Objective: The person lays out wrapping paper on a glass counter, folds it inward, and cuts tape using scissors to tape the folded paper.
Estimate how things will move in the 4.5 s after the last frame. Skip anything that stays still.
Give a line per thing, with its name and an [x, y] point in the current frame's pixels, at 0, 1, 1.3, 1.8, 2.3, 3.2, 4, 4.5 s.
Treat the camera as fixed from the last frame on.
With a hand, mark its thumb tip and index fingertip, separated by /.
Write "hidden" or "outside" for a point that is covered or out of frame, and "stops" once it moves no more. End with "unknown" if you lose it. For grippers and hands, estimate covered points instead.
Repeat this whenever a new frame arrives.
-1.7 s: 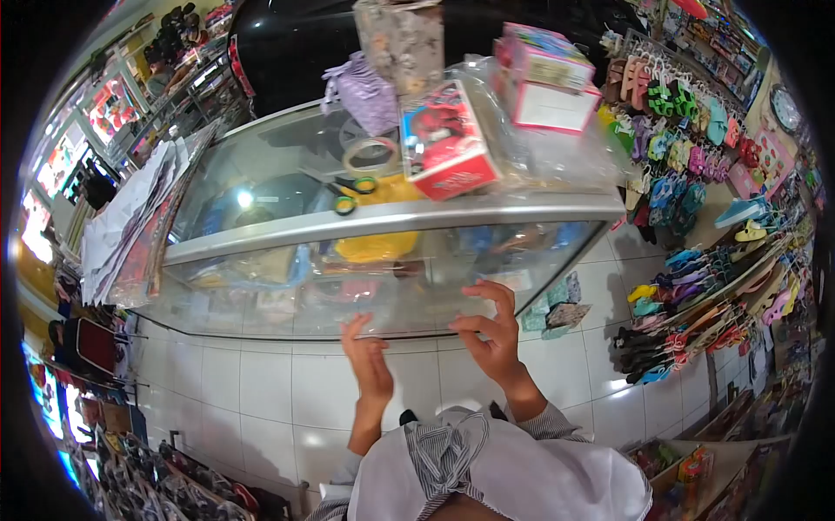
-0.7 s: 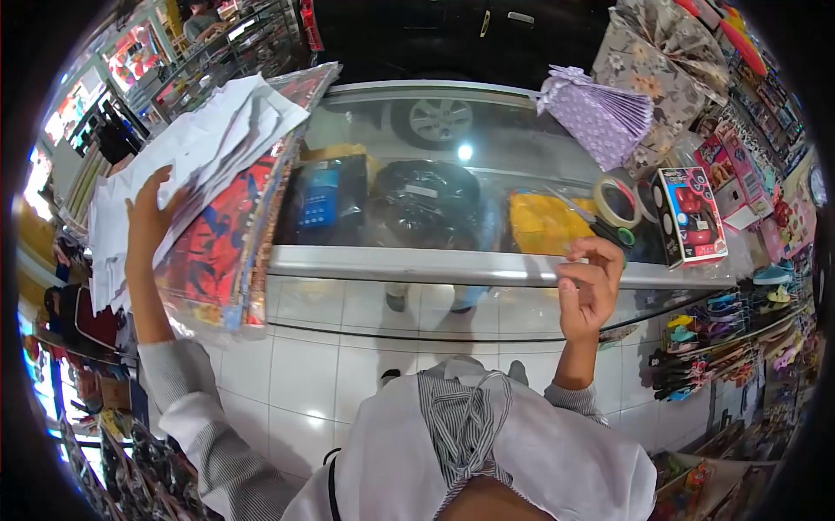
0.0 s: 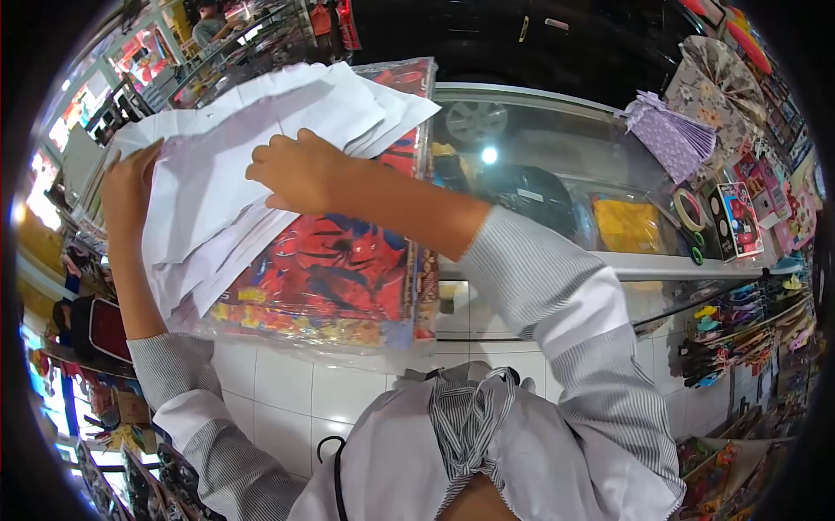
purple floral wrapping paper sheet with white back: [313, 130] [299, 152] [410, 165] [536, 176] [560, 175] [558, 173] [566, 168] [549, 158]
pink pony toy box: [772, 185] [772, 185] [772, 185] [772, 185] [772, 185] [772, 185] [718, 157] [554, 172]
left hand: [153, 157]/[158, 140] [176, 197]/[177, 181] [279, 282]/[277, 228] [409, 348]/[394, 288] [578, 280]/[559, 234] [558, 248]/[558, 230] [583, 263]/[576, 231] [538, 249]/[518, 218]
right hand: [270, 199]/[264, 183] [403, 141]/[389, 128] [544, 205]/[543, 195] [643, 255]/[651, 234] [722, 251]/[755, 227] [738, 237]/[765, 226] [709, 214]/[753, 186] [564, 212]/[575, 192]

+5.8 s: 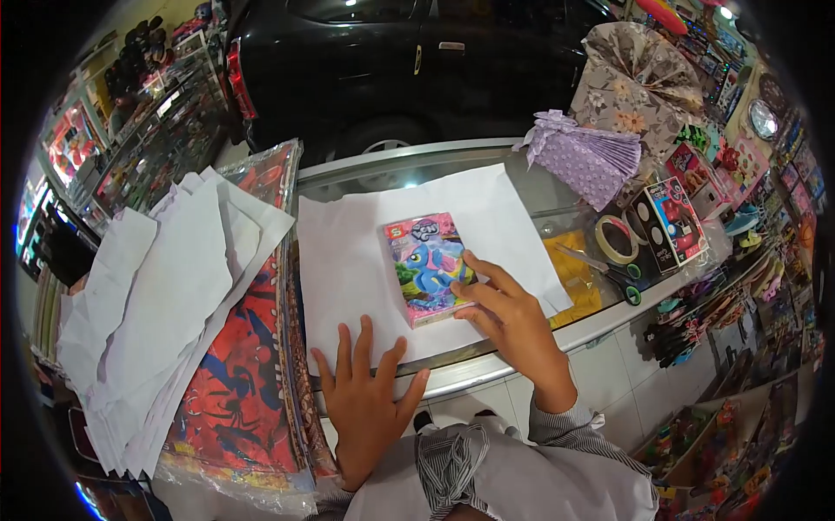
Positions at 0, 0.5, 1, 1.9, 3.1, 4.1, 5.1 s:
purple floral wrapping paper sheet with white back: [420, 267] [436, 253] [435, 261] [433, 258] [419, 267] [457, 267] [431, 276]
pink pony toy box: [429, 268] [429, 266] [704, 207] [713, 169] stops
left hand: [418, 374]/[396, 347] [414, 370]/[394, 347] [411, 367]/[392, 350] [400, 363]/[388, 335] [447, 338]/[450, 305] [483, 338]/[499, 315] [481, 346]/[488, 309]
right hand: [459, 315]/[456, 289] [460, 315]/[459, 289] [719, 253]/[727, 231] [742, 202]/[743, 182] [496, 329]/[501, 278] [546, 325]/[564, 261] [505, 366]/[512, 277]

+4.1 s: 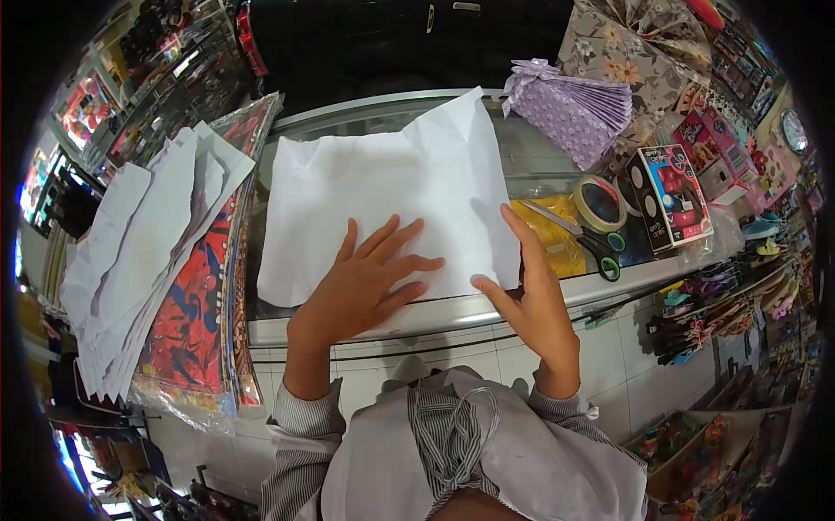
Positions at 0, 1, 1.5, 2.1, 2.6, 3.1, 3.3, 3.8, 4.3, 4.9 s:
purple floral wrapping paper sheet with white back: [389, 208] [357, 215] [362, 219] [378, 232] [376, 220] [359, 219] [354, 222] [354, 222] [357, 221] [356, 215]
left hand: [411, 287]/[435, 265] [410, 296]/[426, 257] [414, 296]/[431, 249] [425, 196]/[434, 190] [423, 147]/[426, 156] [387, 265]/[362, 213] [391, 271]/[369, 223] [370, 286]/[380, 246] [366, 292]/[374, 253] [410, 291]/[426, 245]
right hand: [482, 282]/[506, 209] [415, 318]/[430, 218] [471, 279]/[464, 208] [480, 283]/[461, 215] [467, 289]/[445, 242] [452, 300]/[440, 254] [443, 295]/[433, 247] [453, 288]/[437, 261] [441, 302]/[428, 256] [443, 354]/[440, 255]

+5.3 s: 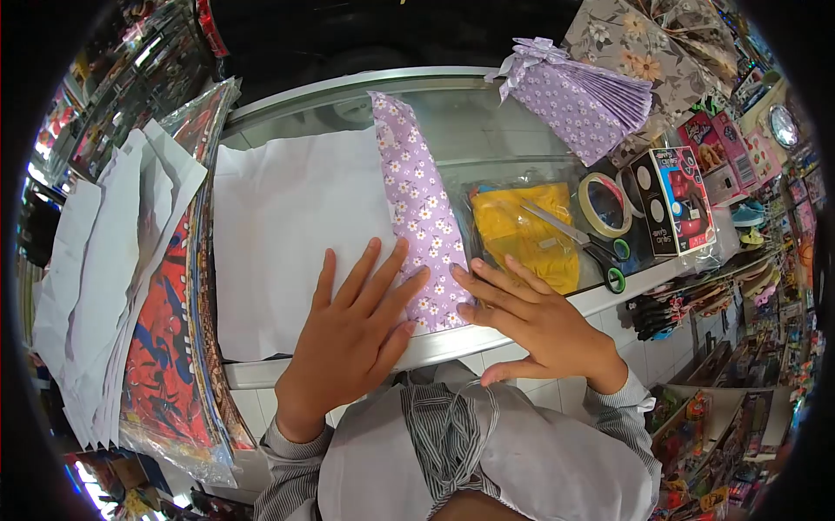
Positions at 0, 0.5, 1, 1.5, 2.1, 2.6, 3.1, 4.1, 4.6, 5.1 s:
left hand: [404, 325]/[419, 272] [407, 318]/[414, 266] [422, 333]/[432, 273] [440, 356]/[430, 283] stops
right hand: [480, 386]/[463, 310] [479, 373]/[462, 317] [480, 370]/[461, 318] [482, 305]/[475, 287] [421, 176]/[428, 175] [428, 149]/[429, 136] [483, 306]/[489, 297] [430, 145]/[432, 145] [432, 151]/[429, 150] [414, 117]/[417, 117]

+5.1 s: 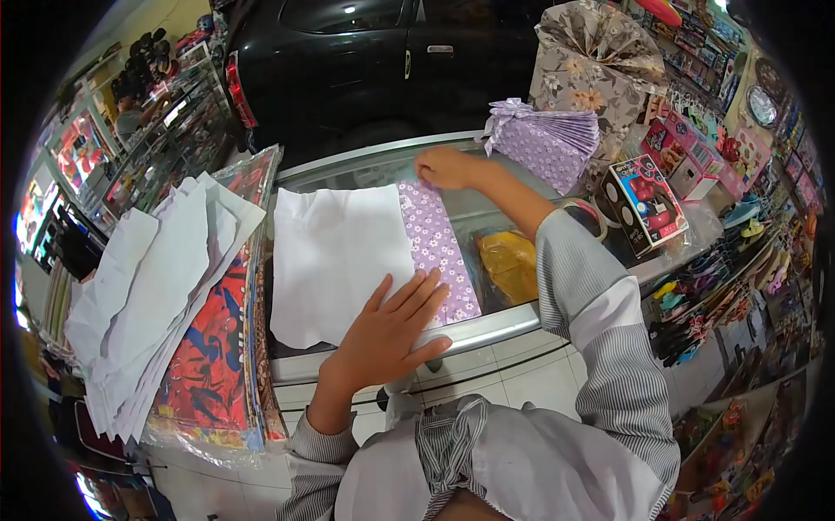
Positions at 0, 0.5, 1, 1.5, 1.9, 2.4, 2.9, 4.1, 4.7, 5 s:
purple floral wrapping paper sheet with white back: [369, 260] [370, 260] [400, 261] stops
left hand: [447, 342]/[441, 287] [387, 323]/[363, 263] [351, 288]/[321, 245] [417, 308]/[418, 272] [419, 311]/[417, 271] [398, 299]/[377, 252] [384, 273]/[369, 249] [377, 245]/[363, 248] [367, 246]/[366, 244] [366, 244]/[366, 244]
right hand: [422, 175]/[425, 175] [447, 289]/[424, 266] [440, 288]/[425, 266] [442, 285]/[431, 257] [442, 286]/[429, 268] stops

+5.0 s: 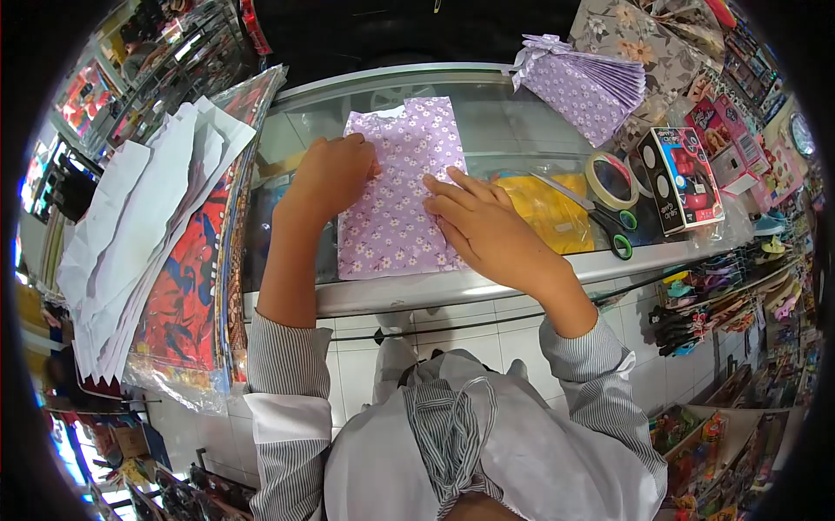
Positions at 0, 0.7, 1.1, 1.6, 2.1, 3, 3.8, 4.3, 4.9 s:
left hand: [363, 169]/[363, 169] [369, 167]/[363, 165] [372, 177]/[362, 174] [369, 176]/[370, 168] [365, 177]/[374, 158] [365, 180]/[373, 138] [366, 178]/[376, 132] [361, 174]/[375, 136] [364, 167]/[375, 140]
right hand: [443, 229]/[433, 206] [444, 228]/[429, 207] [442, 213]/[430, 196] [405, 213]/[394, 196] [407, 215]/[398, 198] unknown

